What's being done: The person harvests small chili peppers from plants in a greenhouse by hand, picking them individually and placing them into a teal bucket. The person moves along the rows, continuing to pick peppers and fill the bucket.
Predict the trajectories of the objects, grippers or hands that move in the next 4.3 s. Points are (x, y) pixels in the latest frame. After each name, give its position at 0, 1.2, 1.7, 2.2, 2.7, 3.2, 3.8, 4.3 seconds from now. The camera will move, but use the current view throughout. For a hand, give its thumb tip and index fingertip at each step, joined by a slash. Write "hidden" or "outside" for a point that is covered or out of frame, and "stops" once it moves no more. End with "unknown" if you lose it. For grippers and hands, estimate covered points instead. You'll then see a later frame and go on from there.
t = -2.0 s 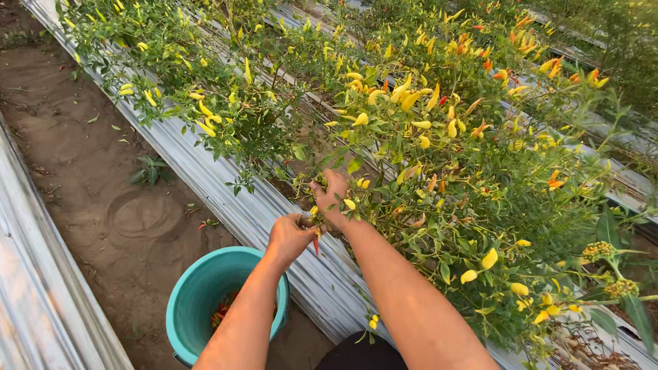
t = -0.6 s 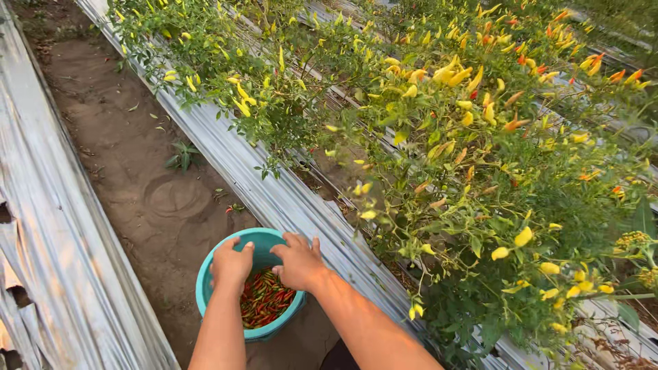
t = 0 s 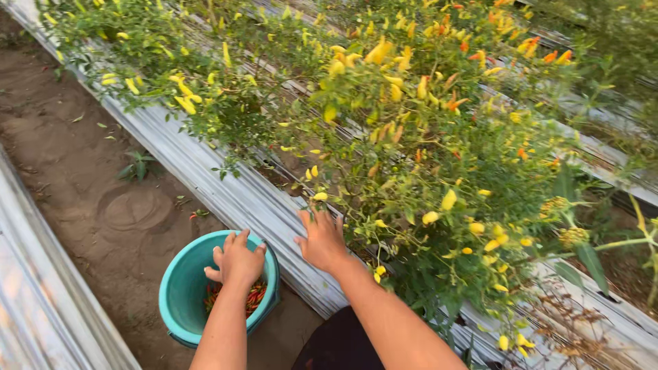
left hand: (264, 248)/(247, 231) (298, 106)/(294, 87) (316, 138)/(314, 137) (299, 160)/(296, 160) (297, 164)/(285, 156) (308, 149)/(299, 146) (270, 151)/(272, 148) (334, 174)/(329, 167)
right hand: (295, 241)/(298, 213) (376, 132)/(370, 124) (272, 217)/(267, 183) (321, 128)/(318, 126) (298, 156)/(296, 147) (312, 159)/(313, 155) (319, 144)/(325, 143) (318, 145)/(326, 143)

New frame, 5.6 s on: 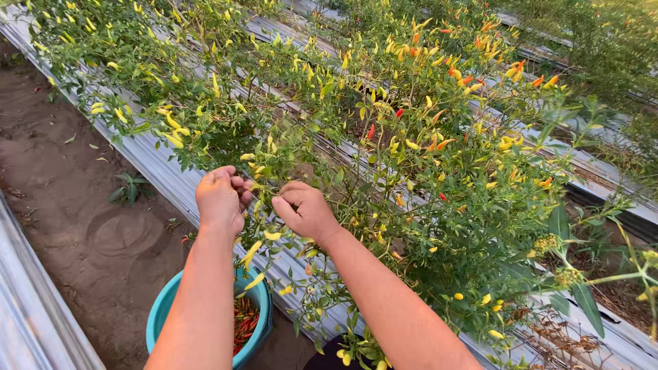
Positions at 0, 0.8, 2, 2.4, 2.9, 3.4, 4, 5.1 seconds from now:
long red chili pepper: (371, 132) (371, 132) (371, 132) (371, 132) (371, 132) (371, 132) (371, 132) (338, 140)
left hand: (218, 168)/(231, 171) (267, 193)/(267, 199) (252, 198)/(262, 191) (259, 179)/(263, 201) (257, 200)/(267, 195) (216, 224)/(222, 232) (332, 146)/(332, 140) (315, 182)/(306, 184)
right hand: (276, 201)/(282, 206) (286, 189)/(286, 166) (282, 190)/(281, 180) (291, 185)/(292, 179) (275, 195)/(275, 184) (273, 200)/(267, 185) (266, 207)/(269, 184) (340, 158)/(337, 151)

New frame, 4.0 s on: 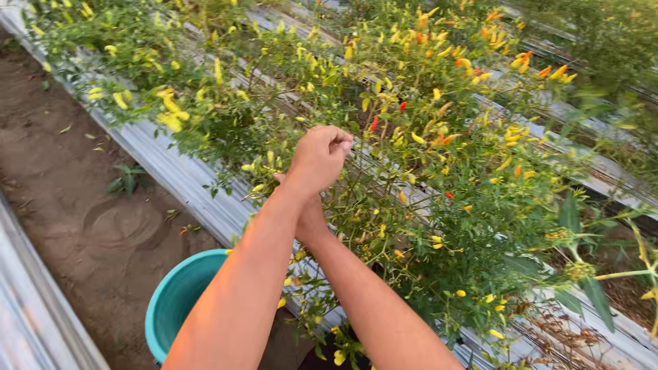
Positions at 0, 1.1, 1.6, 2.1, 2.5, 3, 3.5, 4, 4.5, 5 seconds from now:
long red chili pepper: (374, 123) (347, 143) (335, 161) hidden hidden hidden hidden hidden hidden hidden
left hand: (342, 143)/(342, 136) (322, 178)/(312, 180) (338, 165)/(336, 165) (340, 172)/(334, 172) (335, 175)/(336, 169) (342, 167)/(339, 165) (350, 170)/(350, 156) (349, 174)/(348, 165) (350, 175)/(340, 178) (381, 182)/(383, 178)
right hand: (273, 203)/(277, 179) (347, 154)/(344, 147) (346, 170)/(339, 163) (344, 173)/(342, 167) (373, 175)/(368, 170) (398, 154)/(401, 144) (368, 171)/(364, 163) (358, 174)/(357, 167) (364, 170)/(369, 160) (422, 157)/(428, 164)

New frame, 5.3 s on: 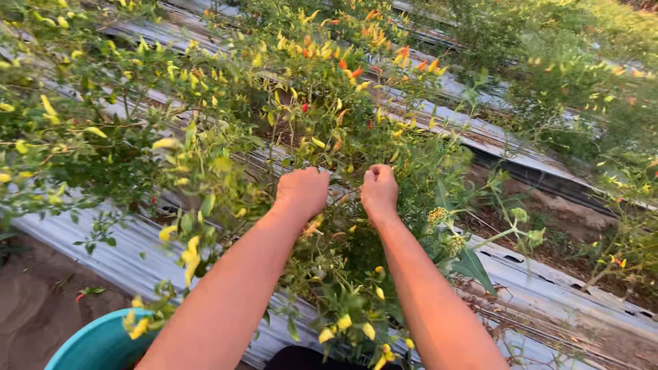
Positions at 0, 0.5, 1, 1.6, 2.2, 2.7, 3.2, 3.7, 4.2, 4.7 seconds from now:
left hand: (316, 192)/(317, 185) (291, 216)/(291, 216) (288, 222)/(293, 214) (324, 201)/(323, 195) (315, 218)/(324, 218) (332, 204)/(325, 201) (314, 195)/(310, 194) (307, 202)/(308, 201) (310, 188)/(312, 190) (320, 187)/(311, 189)
right hand: (368, 170)/(371, 168) (362, 182)/(362, 177) (337, 215)/(345, 207) (333, 215)/(336, 211) (334, 219)/(330, 211) (330, 213)/(331, 211) (340, 203)/(348, 192) (363, 194)/(366, 185) (360, 179)/(345, 168) (323, 195)/(323, 196)

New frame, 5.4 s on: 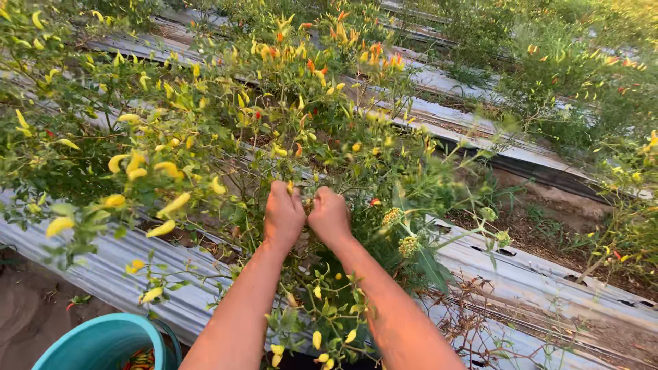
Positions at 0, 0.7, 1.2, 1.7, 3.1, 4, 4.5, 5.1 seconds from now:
short red chili pepper: (257, 115) (257, 115) (257, 115) (257, 115) (265, 142) hidden hidden hidden
handful of yellow-orange chili peppers: (290, 187) (311, 190) (300, 188) (273, 188) (258, 172) (270, 177) (269, 179) (142, 236)
left hand: (295, 189)/(286, 187) (318, 196)/(313, 192) (311, 192)/(303, 192) (282, 185)/(272, 193) (268, 169)/(260, 166) (281, 173)/(280, 179) (280, 177)/(274, 178) (149, 240)/(146, 243)
right hand: (316, 199)/(317, 200) (324, 185)/(323, 187) (312, 189)/(314, 185) (329, 174)/(333, 160) (288, 156)/(286, 156) (282, 176)/(279, 178) (287, 175)/(285, 171) (157, 246)/(161, 235)

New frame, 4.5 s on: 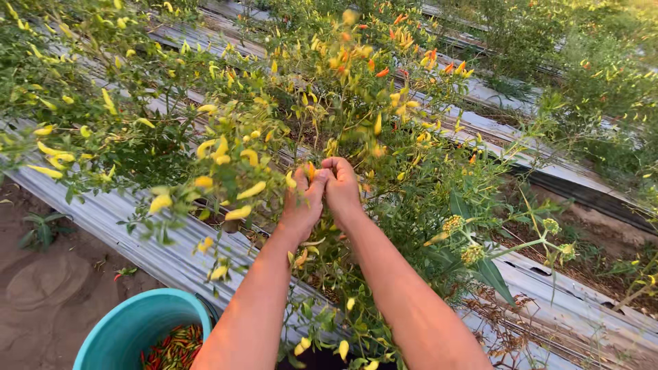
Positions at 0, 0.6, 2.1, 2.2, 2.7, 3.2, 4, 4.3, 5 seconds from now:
teal plastic bucket: (144, 337) (144, 337) (167, 348) (160, 349) (133, 298) (178, 287) (158, 215) (249, 140) (462, 189)
handful of yellow-orange chili peppers: (309, 172) (197, 212) hidden hidden hidden hidden hidden hidden hidden
left hand: (320, 170)/(314, 171) (203, 215)/(199, 218) outside outside (142, 341)/(139, 336) (179, 336)/(179, 337) (123, 322)/(120, 311) (197, 251)/(208, 257) (369, 260)/(363, 270)
right hand: (324, 170)/(323, 166) (210, 221)/(213, 212) (185, 349)/(180, 321) (187, 348)/(182, 320) (209, 293)/(217, 263) (238, 299)/(251, 272) (309, 226)/(337, 215) (366, 187)/(385, 188) (619, 243)/(631, 254)

